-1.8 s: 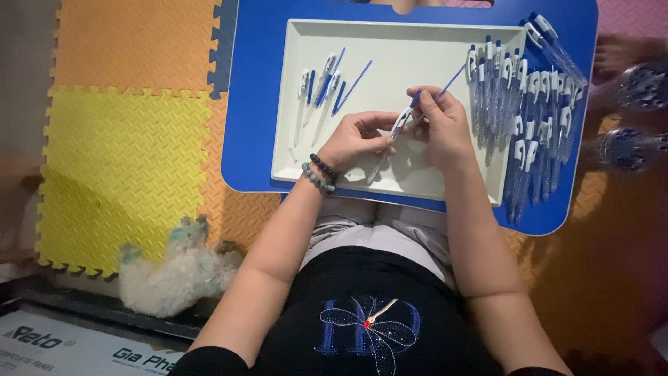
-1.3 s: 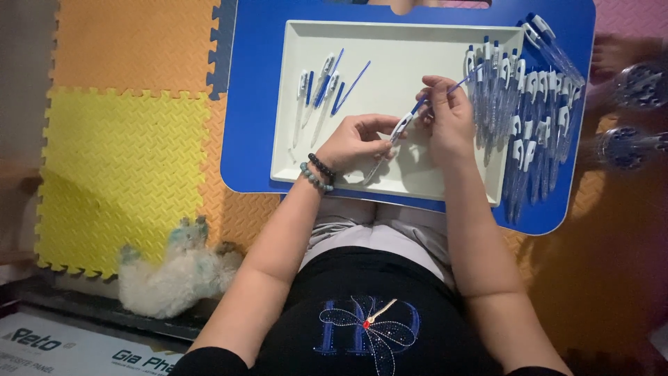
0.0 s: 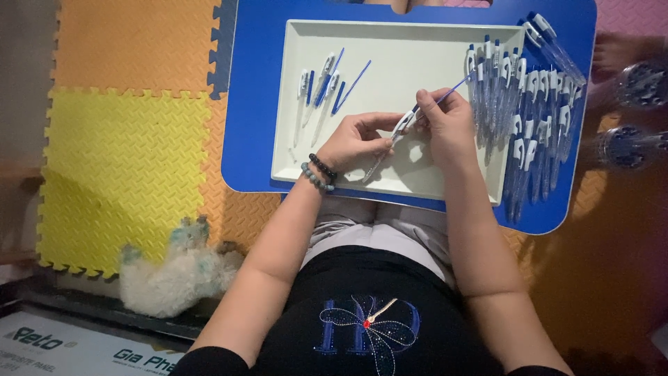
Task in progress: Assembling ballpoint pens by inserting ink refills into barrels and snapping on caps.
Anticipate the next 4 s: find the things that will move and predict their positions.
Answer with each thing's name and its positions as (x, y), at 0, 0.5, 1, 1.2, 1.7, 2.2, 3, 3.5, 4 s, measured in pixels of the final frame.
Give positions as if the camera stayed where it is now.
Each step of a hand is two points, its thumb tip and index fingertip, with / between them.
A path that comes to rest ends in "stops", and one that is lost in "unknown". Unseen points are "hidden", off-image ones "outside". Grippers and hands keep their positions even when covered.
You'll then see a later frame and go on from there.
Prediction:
blue ink refill: (449, 93) (455, 93) (439, 94) (442, 94) (447, 97) (442, 98) (445, 91) (434, 83) (476, 73)
clear pen barrel with white clip: (389, 144) (385, 147) (369, 125) (356, 119) (349, 160) (356, 143) (366, 117) (348, 100) (347, 96)
dark blue pen plunger: (416, 107) (419, 104) (405, 112) (401, 108) (401, 108) (401, 108) (401, 108) (401, 108) (370, 93)
blue ink refill: hidden hidden hidden (373, 94) (371, 101) (379, 116) (418, 95) (379, 89) (379, 89)
left hand: (391, 146)/(400, 116) (388, 146)/(400, 115) (367, 113)/(373, 88) (353, 111)/(361, 89) (351, 146)/(361, 128) (352, 127)/(355, 83) (381, 139)/(367, 98) (350, 113)/(347, 85) (365, 118)/(375, 107)
right hand: (421, 92)/(423, 102) (430, 83)/(424, 91) (409, 93)/(411, 99) (410, 93)/(416, 84) (418, 90)/(418, 88) (415, 92)/(413, 96) (414, 96)/(415, 104) (418, 99)/(425, 98) (468, 101)/(472, 98)

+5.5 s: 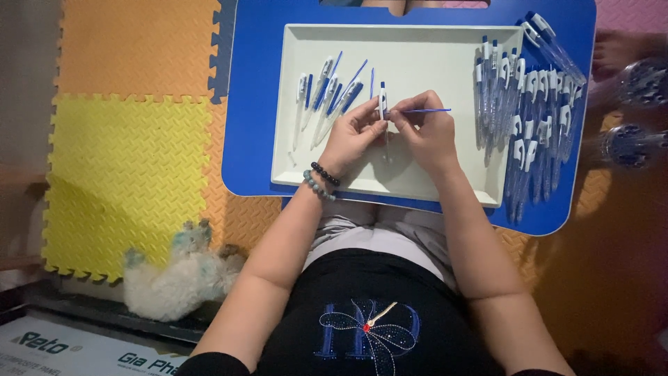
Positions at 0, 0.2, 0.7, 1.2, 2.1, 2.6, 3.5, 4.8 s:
blue ink refill: (420, 111) (418, 111) (417, 112) (417, 113) (414, 118) (446, 101) (458, 101) (441, 102)
clear pen barrel with white clip: (384, 125) (384, 125) (384, 125) (384, 126) (384, 126) (388, 139) (384, 149) (360, 160)
dark blue pen plunger: (382, 86) (382, 85) (384, 87) (381, 85) (383, 84) (403, 99) (420, 102) (406, 117)
left hand: (384, 125)/(380, 95) (384, 125)/(379, 97) (387, 127)/(382, 97) (386, 125)/(380, 97) (386, 125)/(380, 98) (389, 137)/(392, 113) (388, 146)/(400, 126) (359, 143)/(368, 136)
right hand: (392, 114)/(404, 109) (392, 114)/(404, 109) (391, 114)/(403, 109) (391, 112)/(404, 110) (392, 113)/(402, 114) (418, 100)/(415, 99) (436, 85)/(425, 85) (411, 96)/(409, 109)

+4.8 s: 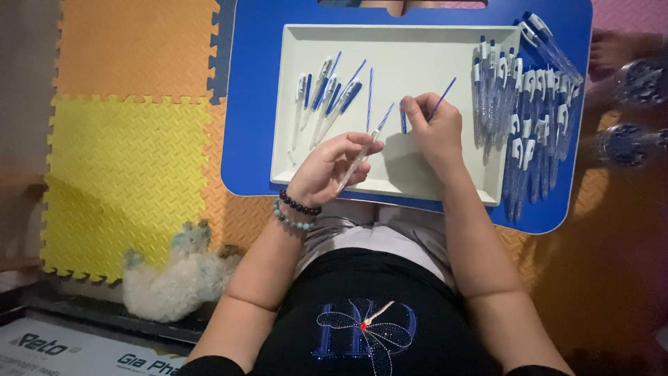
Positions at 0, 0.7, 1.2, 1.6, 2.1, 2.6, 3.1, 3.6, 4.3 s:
blue ink refill: (438, 102) (421, 104) (397, 99) (427, 89) hidden hidden hidden hidden (435, 90)
blue ink refill: (369, 99) (369, 99) (369, 99) (369, 99) (369, 99) (369, 99) (348, 79) (354, 77) (354, 77)
clear pen barrel with white clip: (358, 161) (346, 168) (341, 136) (344, 133) (340, 113) (329, 130) stops
dark blue pen plunger: (403, 118) (398, 118) (398, 118) (398, 118) (398, 118) (393, 109) (350, 88) (353, 83) (350, 93)
blue ink refill: (382, 122) (369, 126) (368, 117) (392, 99) (398, 100) (399, 98) (340, 76) stops
clear pen barrel with white clip: hidden hidden hidden hidden hidden hidden (490, 88) (428, 95) (384, 114)
dark blue pen plunger: hidden hidden hidden hidden hidden hidden hidden (416, 52) (379, 72)
left hand: (356, 144)/(366, 137) (354, 154)/(359, 123) (367, 136)/(358, 131) (370, 132)/(367, 119) (348, 110)/(347, 84) (396, 126)/(402, 111) (366, 107)/(375, 94) (362, 104)/(366, 94) (389, 121)/(380, 96)
right hand: (408, 97)/(407, 109) (389, 114)/(391, 124) (370, 124)/(373, 124) (390, 101)/(392, 106) (465, 89)/(471, 89) (488, 90)/(501, 89) (490, 90)/(499, 93) (435, 101)/(438, 100) (407, 100)/(416, 96)

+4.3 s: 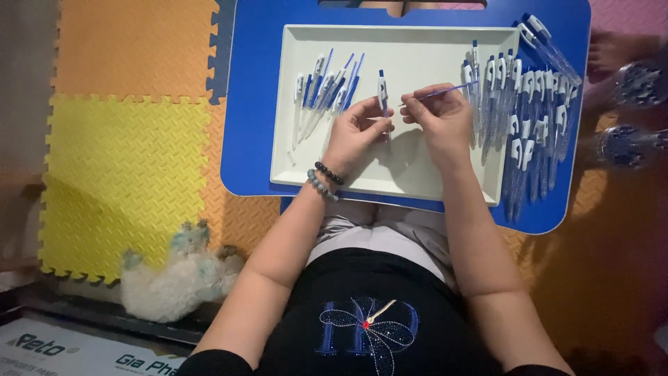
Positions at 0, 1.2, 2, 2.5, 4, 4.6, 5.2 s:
blue ink refill: (436, 92) (426, 107) (428, 108) (422, 111) (443, 87) (441, 88) (436, 94)
clear pen barrel with white clip: (385, 115) (390, 131) (389, 130) (390, 130) (387, 138) (388, 141) (383, 147)
dark blue pen plunger: (381, 73) (393, 84) (392, 82) (393, 84) (410, 95) (414, 103) (414, 115)
left hand: (391, 122)/(382, 97) (395, 131)/(390, 105) (394, 130)/(388, 105) (394, 131)/(389, 106) (391, 126)/(395, 116) (391, 131)/(398, 124) (384, 126)/(394, 118)
right hand: (409, 101)/(417, 97) (397, 108)/(407, 107) (398, 106)/(409, 108) (398, 107)/(406, 109) (426, 95)/(417, 91) (418, 90)/(412, 100) (413, 93)/(413, 93)

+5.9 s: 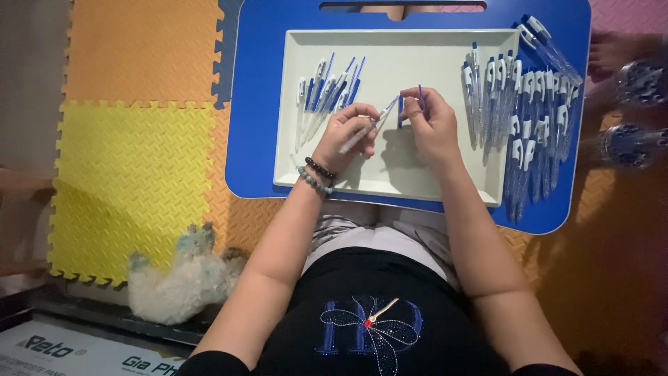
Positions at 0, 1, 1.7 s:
clear pen barrel with white clip: (363, 133) (353, 131) (371, 108)
blue ink refill: (390, 107) (403, 105) (405, 96)
left hand: (366, 120)/(374, 112) (360, 117)/(370, 114) (411, 128)/(413, 117)
right hand: (409, 96)/(403, 95) (415, 97)/(413, 93) (464, 101)/(472, 95)

